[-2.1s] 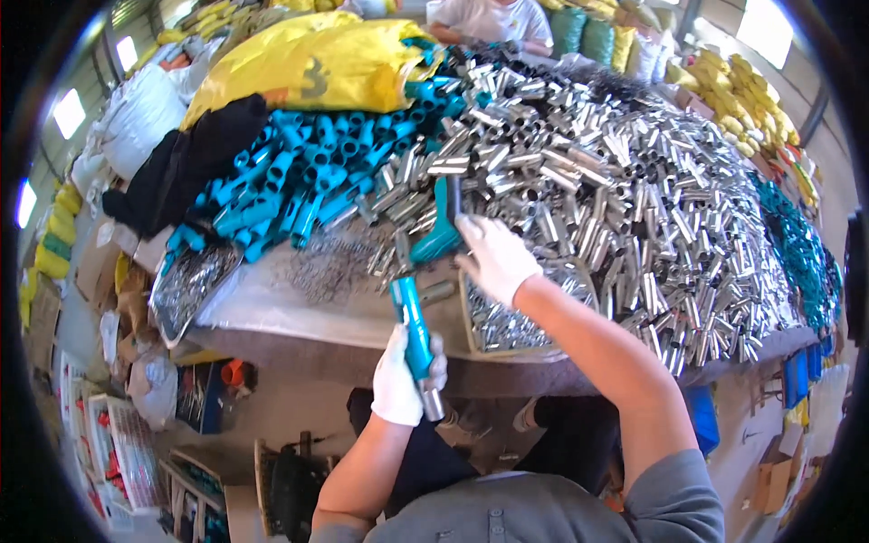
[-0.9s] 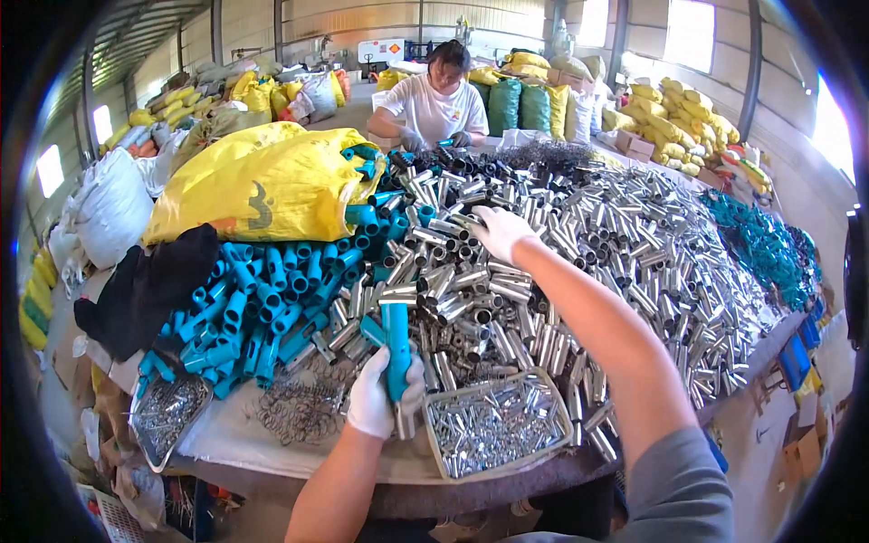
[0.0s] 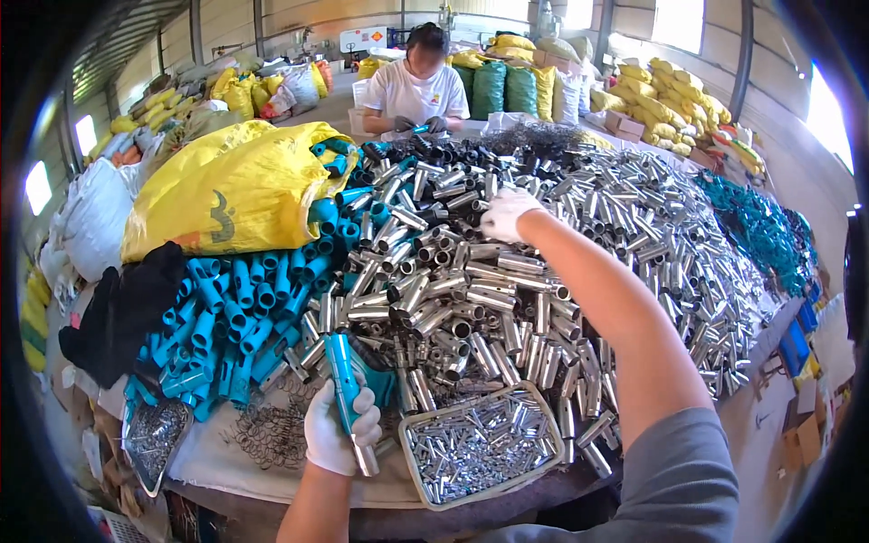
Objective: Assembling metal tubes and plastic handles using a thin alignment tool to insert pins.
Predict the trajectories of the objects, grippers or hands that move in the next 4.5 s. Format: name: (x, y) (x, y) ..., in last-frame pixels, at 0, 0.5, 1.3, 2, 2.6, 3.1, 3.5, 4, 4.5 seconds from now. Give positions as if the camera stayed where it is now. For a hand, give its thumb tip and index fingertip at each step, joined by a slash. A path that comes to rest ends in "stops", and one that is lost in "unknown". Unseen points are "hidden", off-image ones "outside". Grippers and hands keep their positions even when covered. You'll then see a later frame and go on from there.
teal barrel with metal tube end: (348, 396) (352, 396) (386, 432) (419, 520) (437, 529) (454, 516) (446, 521) (448, 521) (445, 529)
smooth black sleeve: hidden hidden (499, 225) (468, 303) stops
left hand: (324, 380)/(355, 379) (330, 384)/(361, 385) (357, 415)/(392, 409) (392, 505)/(423, 507) (410, 518)/(440, 519) (431, 502)/(455, 503) (422, 508)/(448, 508) (424, 509)/(450, 508) (420, 516)/(447, 516)
right hand: (489, 226)/(494, 226) (476, 212)/(476, 212) (492, 267)/(507, 216) (487, 292)/(495, 282) (479, 453)/(482, 446) (486, 455)/(485, 447) (477, 460)/(476, 447) (477, 457)/(477, 448) (488, 457)/(485, 449)

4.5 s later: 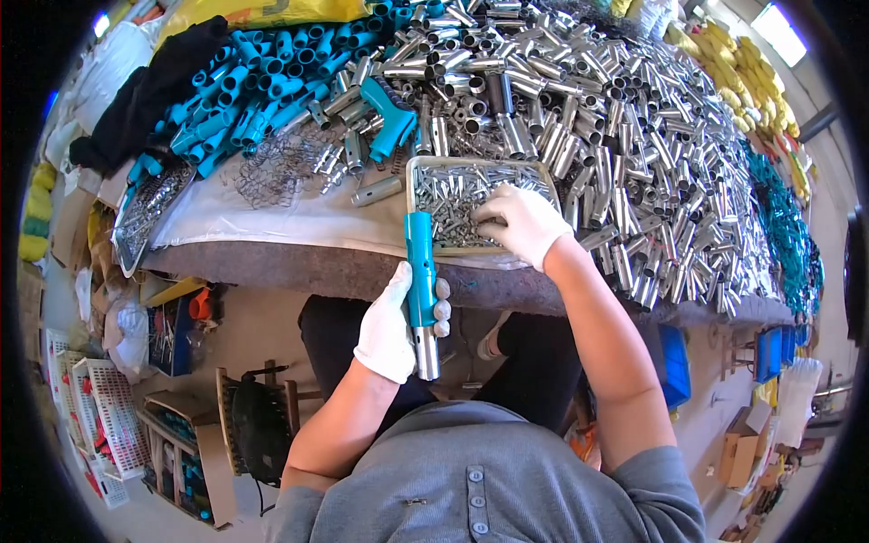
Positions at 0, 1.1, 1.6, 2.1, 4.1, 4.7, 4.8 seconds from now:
teal barrel with metal tube end: (421, 288) (421, 283) (401, 292) (448, 289) (445, 312) (431, 305) (425, 304)
left hand: (400, 263)/(427, 272) (402, 255)/(428, 273) (382, 272)/(409, 272) (434, 273)/(453, 273) (430, 277)/(475, 288) (398, 278)/(452, 285) (395, 277)/(447, 283)
right hand: (483, 226)/(482, 220) (487, 206)/(497, 192) (429, 283)/(428, 269) (464, 281)/(466, 277) (472, 297)/(463, 288) (457, 298)/(453, 297) (456, 301)/(452, 299)

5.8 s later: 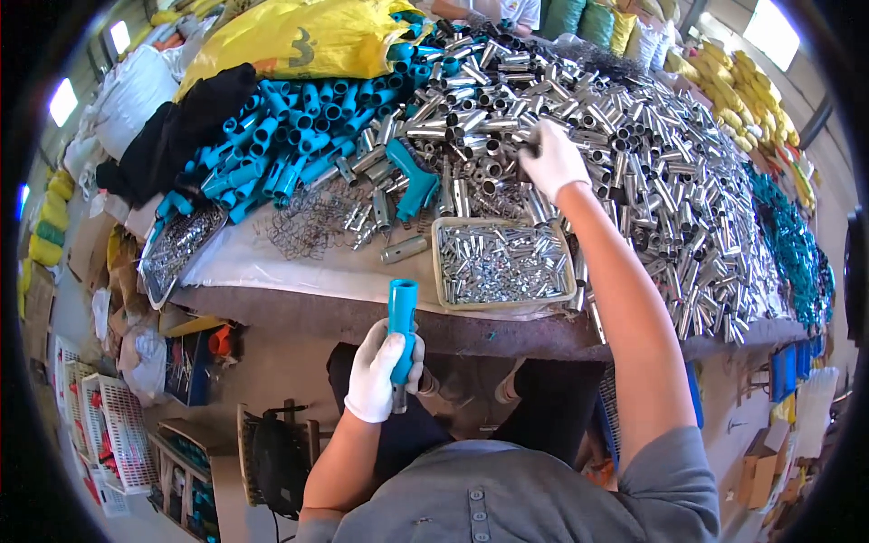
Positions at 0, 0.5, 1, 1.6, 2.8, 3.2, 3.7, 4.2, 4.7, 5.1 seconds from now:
teal barrel with metal tube end: (401, 339) (421, 343) (422, 338) (387, 347) (388, 374) (394, 395) (436, 463) (449, 477) (453, 482) (434, 429)
teal pistol-grip handle: (417, 181) (417, 181) (417, 181) (417, 181) (416, 176) (513, 329) (534, 449) (540, 455) (538, 458) (544, 429)
smooth black sleeve: hidden hidden (513, 198) (396, 316) (406, 356) (421, 380) (460, 458) (471, 474) (479, 478) (466, 424)
small coil spring: hidden hidden hidden hidden (413, 318) (454, 354) hidden hidden hidden hidden
left hand: (393, 333)/(407, 327) (426, 344)/(428, 334) (430, 350)/(420, 333) (417, 340)/(394, 325) (422, 373)/(403, 348) (423, 394)/(414, 370) (463, 484)/(462, 462) (467, 502)/(480, 484) (472, 509)/(475, 500) (450, 429)/(453, 416)
right hand: (525, 149)/(533, 140) (505, 157)/(534, 156) (531, 202)/(513, 159) (428, 224)/(427, 223) (426, 163)/(410, 163) (510, 352)/(500, 325) (519, 466)/(506, 438) (546, 483)/(533, 459) (546, 461)/(540, 455) (562, 413)/(525, 409)

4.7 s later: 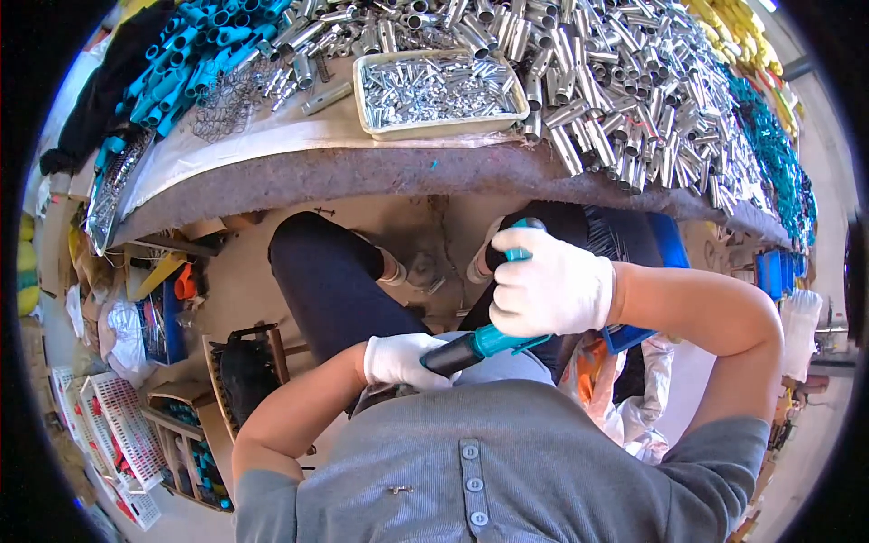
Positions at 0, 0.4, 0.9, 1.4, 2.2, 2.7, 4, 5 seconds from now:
teal barrel with metal tube end: (421, 364) (386, 296) (409, 307) (400, 297) (386, 280) (336, 107) (421, 199) (416, 183)
teal pistol-grip handle: (516, 319) (517, 270) (519, 277) (518, 274) (513, 264) (476, 207) (428, 293) (369, 250)
smooth black sleeve: (451, 356) (425, 287) (439, 302) (410, 287) (415, 278) (384, 156) (422, 255) (394, 235)
left hand: (447, 397)/(451, 385) (406, 294)/(406, 275) (433, 320)/(432, 291) (418, 301)/(413, 274) (412, 288)/(414, 262) (302, 112)/(316, 81) (410, 189)/(432, 172) (411, 175)/(441, 161)
right hand: (526, 321)/(518, 313) (535, 241)/(488, 250) (537, 171)/(508, 135) (538, 292)/(499, 241) (509, 290)/(487, 228) (460, 261)/(424, 197) (514, 69)/(510, 62) (481, 103)/(460, 88)

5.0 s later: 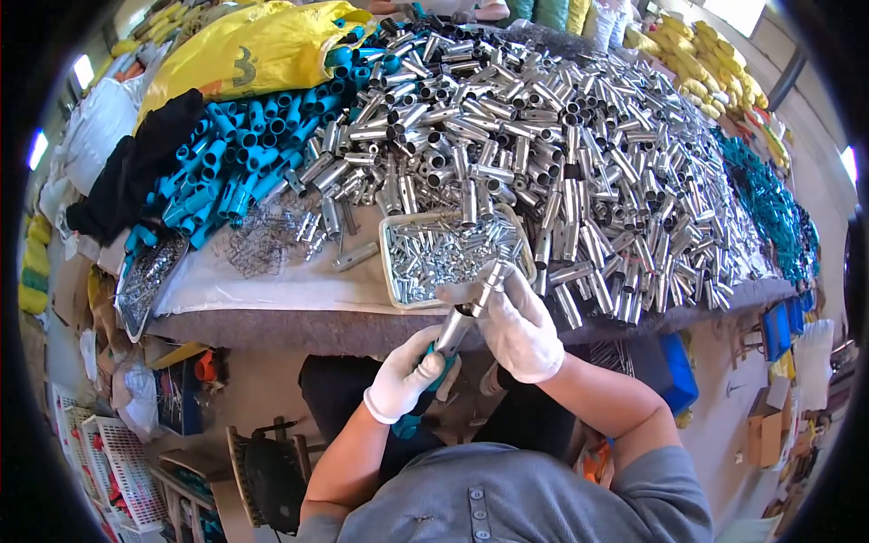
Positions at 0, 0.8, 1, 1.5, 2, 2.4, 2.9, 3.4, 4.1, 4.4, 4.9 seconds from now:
teal barrel with metal tube end: (440, 360) (394, 332) (353, 307) (350, 314) (357, 312) (410, 365) (443, 407) (458, 415) (462, 411) (385, 389) (416, 382)
teal pistol-grip handle: (406, 425) (399, 382) (395, 364) (386, 360) (381, 359) (382, 415) (360, 420) (372, 429) (375, 435) (469, 450) (484, 411)
smooth black sleeve: (422, 402) (395, 364) (375, 349) hidden hidden hidden hidden hidden hidden (425, 421) (441, 395)
stepped metal nozzle fitting: (486, 288) (389, 266) (322, 240) (323, 254) (339, 248) (451, 304) (534, 360) (468, 350) (353, 327) (303, 313) hidden
ribbed black nozzle cover: hidden hidden hidden hidden (475, 35) (502, 245) (501, 384) (512, 398) (509, 392) (328, 338) hidden
left hand: (437, 363)/(459, 332) (378, 324)/(417, 311) (324, 299)/(367, 283) (323, 306)/(367, 294) (332, 301)/(378, 293) (417, 358)/(437, 345) (465, 415)/(468, 396) (481, 423)/(482, 405) (488, 416)/(484, 409) (349, 362)/(353, 330) (394, 357)/(403, 365)
right hand: (495, 294)/(477, 274) (468, 237)/(449, 218) (569, 170)/(570, 166) (482, 78)/(484, 78) (491, 32)/(470, 31) (511, 270)/(498, 221) (529, 346)/(506, 311) (535, 378)/(514, 315) (536, 342)/(519, 364) (461, 466)/(448, 400) (475, 433)/(483, 404)

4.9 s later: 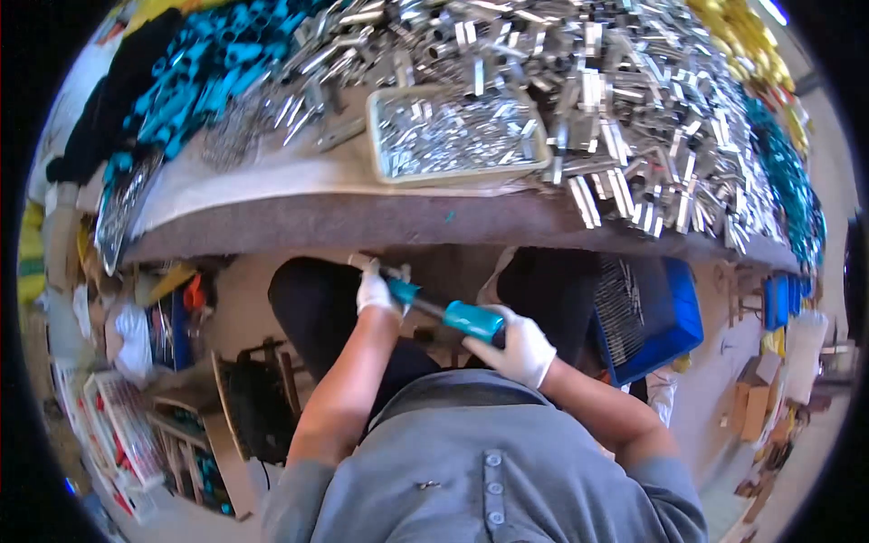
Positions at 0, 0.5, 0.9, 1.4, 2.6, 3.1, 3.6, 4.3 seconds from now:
teal barrel with metal tube end: (402, 291) (414, 294) (422, 296) (430, 299) (573, 382) hidden hidden hidden
teal pistol-grip handle: (478, 323) (465, 338) (464, 333) hidden (645, 402) hidden hidden hidden
smooth black sleeve: (429, 305) hidden hidden hidden (598, 390) hidden hidden hidden
steel tube with side hole: (341, 133) (341, 133) (341, 133) (341, 133) hidden hidden hidden (299, 116)
left hand: (379, 266)/(388, 274) (449, 305)/(445, 316) (452, 302)/(452, 308) (450, 273)/(442, 267) (377, 295)/(383, 291) (444, 295)/(446, 288) (318, 160)/(318, 137) (294, 128)/(296, 112)
right hand: (467, 349)/(477, 315) (474, 358)/(477, 331) (474, 351)/(477, 325) (445, 297)/(449, 290) (644, 435)/(648, 410) (529, 497)/(527, 497) (660, 247)/(654, 248) (583, 73)/(575, 49)

